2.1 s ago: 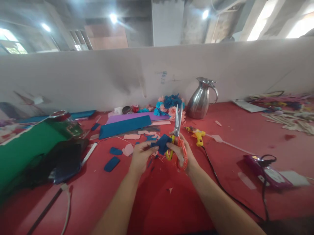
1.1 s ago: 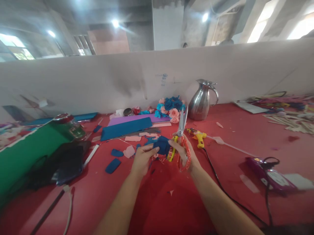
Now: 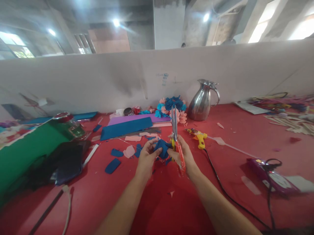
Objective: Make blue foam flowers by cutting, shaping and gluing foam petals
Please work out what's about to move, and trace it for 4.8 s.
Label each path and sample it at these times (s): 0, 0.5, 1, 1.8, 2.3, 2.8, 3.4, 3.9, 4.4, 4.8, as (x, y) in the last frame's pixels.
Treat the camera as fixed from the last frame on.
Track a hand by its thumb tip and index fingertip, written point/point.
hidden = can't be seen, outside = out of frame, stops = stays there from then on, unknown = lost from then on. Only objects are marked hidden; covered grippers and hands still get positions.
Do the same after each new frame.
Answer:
scissors with red and yellow handles: (176, 139) (176, 139) (172, 138) (162, 152) (162, 153) (162, 153) (176, 138) (169, 140) (161, 152) (161, 153)
blue foam petal stack: (162, 148) (162, 149) (152, 141) (145, 139) (145, 139) (143, 139) (158, 146) (149, 143) (138, 140) (138, 140)
left hand: (163, 148)/(158, 142) (162, 148)/(159, 140) (154, 143)/(153, 140) (146, 140)/(147, 139) (146, 141)/(145, 140) (145, 140)/(143, 138) (160, 148)/(160, 144) (151, 141)/(150, 140) (141, 139)/(140, 137) (140, 139)/(141, 137)
right hand: (168, 151)/(169, 140) (166, 149)/(169, 139) (165, 147)/(169, 138) (159, 160)/(159, 146) (159, 160)/(159, 148) (160, 159)/(160, 153) (164, 148)/(165, 141) (162, 151)/(165, 141) (158, 162)/(158, 148) (159, 159)/(158, 150)

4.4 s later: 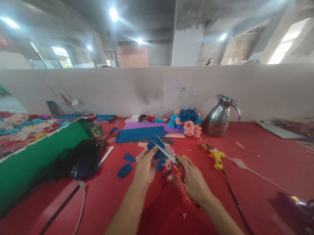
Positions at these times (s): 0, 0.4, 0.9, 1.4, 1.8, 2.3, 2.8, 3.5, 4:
scissors with red and yellow handles: (176, 164) (176, 165) (176, 166) (185, 155) (197, 151) (195, 153) (180, 164) (177, 168) (177, 168)
blue foam petal stack: (156, 147) (156, 148) (156, 148) (166, 153) (180, 163) (179, 164) (152, 145) (155, 147) (155, 147)
left hand: (159, 147)/(158, 144) (159, 147)/(158, 145) (159, 146)/(158, 146) (169, 151)/(168, 151) (180, 165)/(178, 162) (183, 164)/(180, 163) (152, 144)/(151, 143) (157, 145)/(155, 143) (157, 146)/(155, 143)
right hand: (173, 174)/(174, 159) (174, 171)/(173, 161) (175, 172)/(173, 165) (172, 170)/(177, 154) (185, 160)/(188, 152) (184, 159)/(188, 152) (173, 176)/(176, 159) (170, 176)/(173, 168) (172, 175)/(173, 171)

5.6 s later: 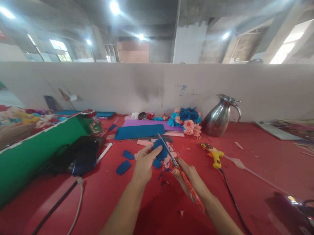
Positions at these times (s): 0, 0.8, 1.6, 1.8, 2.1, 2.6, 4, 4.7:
blue foam petal stack: (160, 149) (159, 150) (160, 153) (158, 154) (158, 153) stops
left hand: (163, 147)/(163, 145) (161, 147)/(161, 144) (164, 150)/(163, 149) (163, 151)/(164, 148) (162, 150)/(163, 149) (162, 150)/(163, 149) (162, 153)/(162, 151) (161, 149)/(160, 146)
right hand: (171, 169)/(172, 170) (173, 178)/(171, 162) (174, 178)/(174, 170) (174, 182)/(173, 169) (175, 176)/(175, 174) (175, 173)/(172, 172) (173, 178)/(174, 165) (174, 172)/(177, 170)

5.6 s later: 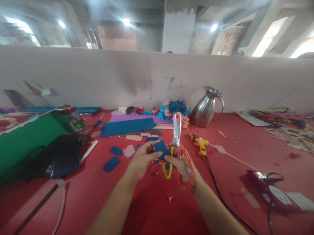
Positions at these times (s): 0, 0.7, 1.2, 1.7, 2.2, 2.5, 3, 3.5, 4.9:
scissors with red and yellow handles: (177, 145) (176, 145) (180, 147) (172, 149) (167, 154) (167, 156) (176, 150) (184, 152) (185, 157)
blue foam petal stack: (160, 149) (161, 149) (162, 149) (152, 146) (143, 149) (143, 149) (143, 147) (151, 152) (157, 147)
left hand: (164, 153)/(160, 147) (164, 153)/(162, 149) (163, 151)/(163, 147) (157, 146)/(157, 146) (148, 146)/(148, 144) (147, 147)/(148, 145) (147, 145)/(148, 144) (149, 148)/(149, 139) (156, 147)/(153, 144)
right hand: (164, 156)/(168, 148) (165, 155)/(170, 147) (166, 153)/(172, 146) (163, 155)/(165, 149) (164, 165)/(163, 152) (165, 164)/(162, 153) (172, 155)/(170, 151) (190, 159)/(186, 153) (161, 148)/(162, 150)

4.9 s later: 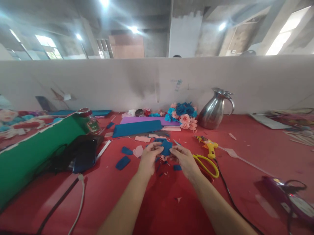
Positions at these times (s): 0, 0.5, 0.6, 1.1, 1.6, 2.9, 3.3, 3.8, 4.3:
blue foam petal stack: (166, 148) (117, 158) (122, 164) (114, 159) (114, 161) (111, 160) stops
small blue foam piece: (127, 151) (127, 151) (127, 151) (127, 151) (127, 151) (150, 145) hidden hidden hidden
bunch of blue foam scraps: (156, 152) (156, 152) (156, 152) (156, 152) (156, 152) (156, 152) (162, 150) (164, 151) (162, 152)
left hand: (165, 147)/(161, 144) (123, 155)/(123, 153) (133, 156)/(132, 151) (110, 161)/(110, 160) (125, 174)/(123, 163) (148, 146)/(151, 144) (156, 155)/(157, 147) (159, 155)/(164, 147) (159, 153)/(162, 145)
right hand: (169, 148)/(170, 150) (166, 153)/(167, 155) (163, 156)/(164, 158) (157, 168)/(156, 168) (158, 169)/(157, 170) (173, 149)/(172, 149) (182, 144)/(181, 144) (178, 146)/(177, 146) (176, 149)/(176, 148)

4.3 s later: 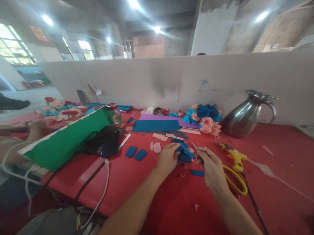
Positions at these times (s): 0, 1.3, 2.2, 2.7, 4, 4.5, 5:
bunch of blue foam scraps: (184, 152) (180, 153) (183, 150) (181, 155) (186, 145) (188, 147) (189, 147)
left hand: (177, 152)/(181, 145) (167, 151)/(169, 151) (184, 153)/(182, 149) (172, 155)/(171, 154) (181, 144)/(180, 143) (188, 150)/(186, 147) (186, 151)/(186, 148)
right hand: (197, 151)/(197, 151) (190, 159)/(188, 160) (182, 156)/(184, 157) (194, 158)/(190, 154) (186, 152)/(188, 154) (191, 149)/(192, 149) (194, 148)/(194, 153)

